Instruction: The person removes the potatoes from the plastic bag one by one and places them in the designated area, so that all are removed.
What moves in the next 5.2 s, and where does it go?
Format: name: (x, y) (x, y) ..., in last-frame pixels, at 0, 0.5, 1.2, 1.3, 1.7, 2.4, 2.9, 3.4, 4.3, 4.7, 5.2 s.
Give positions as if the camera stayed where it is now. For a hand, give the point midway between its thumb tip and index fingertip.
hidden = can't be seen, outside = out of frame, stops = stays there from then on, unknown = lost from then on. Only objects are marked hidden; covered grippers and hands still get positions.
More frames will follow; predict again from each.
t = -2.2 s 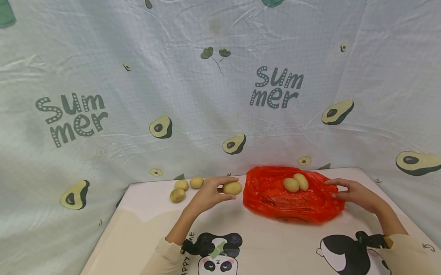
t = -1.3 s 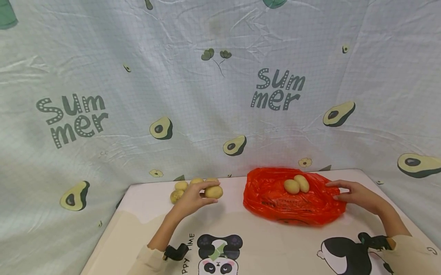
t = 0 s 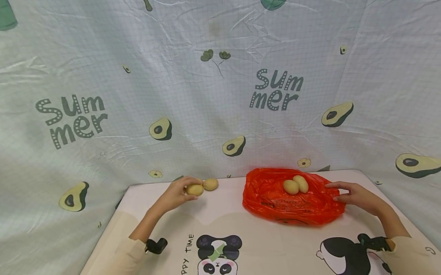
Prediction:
left hand: (197, 191) (194, 191) (193, 192) (194, 192) (194, 193) (195, 194) (195, 196) (194, 196) (194, 191) (201, 182) (217, 182)

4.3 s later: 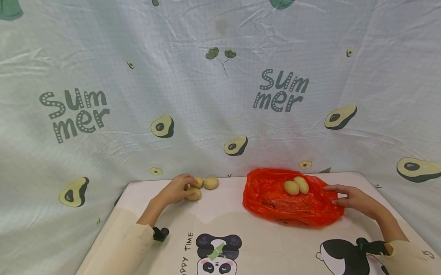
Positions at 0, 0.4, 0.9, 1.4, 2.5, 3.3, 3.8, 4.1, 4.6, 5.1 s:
left hand: (195, 189) (203, 181) (218, 181) (234, 179) (248, 181) (258, 183) (268, 184) (279, 184) (296, 185) (306, 188)

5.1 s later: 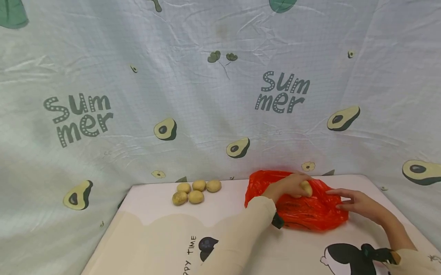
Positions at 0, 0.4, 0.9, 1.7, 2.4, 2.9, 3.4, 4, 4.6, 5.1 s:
long yellow potato: (307, 188) (307, 189) (307, 192) (303, 191) (294, 187) (280, 189) (265, 190) (259, 189) (253, 189) (246, 189)
left hand: (309, 189) (306, 191) (305, 194) (303, 192) (294, 192) (280, 194) (266, 193) (261, 190) (254, 189) (248, 190)

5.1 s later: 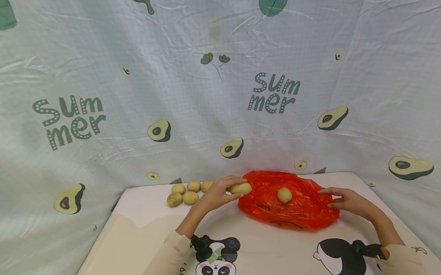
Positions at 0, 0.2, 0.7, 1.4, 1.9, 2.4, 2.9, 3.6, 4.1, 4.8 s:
long yellow potato: (240, 189) (239, 188) (234, 189) (229, 191) (224, 191) (220, 193) (215, 192) (209, 193) (208, 192) (208, 196)
left hand: (242, 189) (240, 190) (234, 190) (230, 191) (226, 192) (221, 193) (216, 193) (211, 194) stops

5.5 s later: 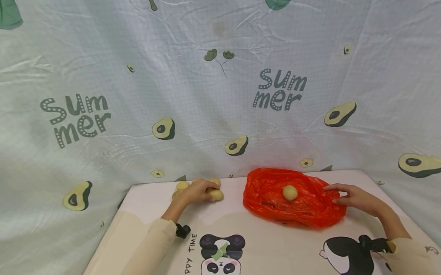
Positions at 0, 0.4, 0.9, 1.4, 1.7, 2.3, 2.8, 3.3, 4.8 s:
left hand: (215, 195) (215, 195) (214, 195) (220, 190) (239, 187) (270, 183) (285, 185) (292, 193) (293, 198)

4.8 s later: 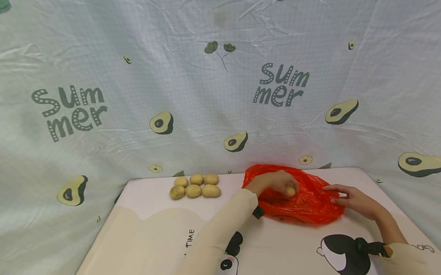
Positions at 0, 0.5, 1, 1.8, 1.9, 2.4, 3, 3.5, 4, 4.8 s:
round yellow potato: (290, 189) (286, 188) (286, 188) (271, 193) (268, 194) (255, 196) (242, 201) (228, 200) (216, 201) (203, 201)
left hand: (292, 195) (288, 193) (287, 192) (272, 197) (270, 199) (257, 201) (243, 204) (230, 203) (218, 204) (205, 203)

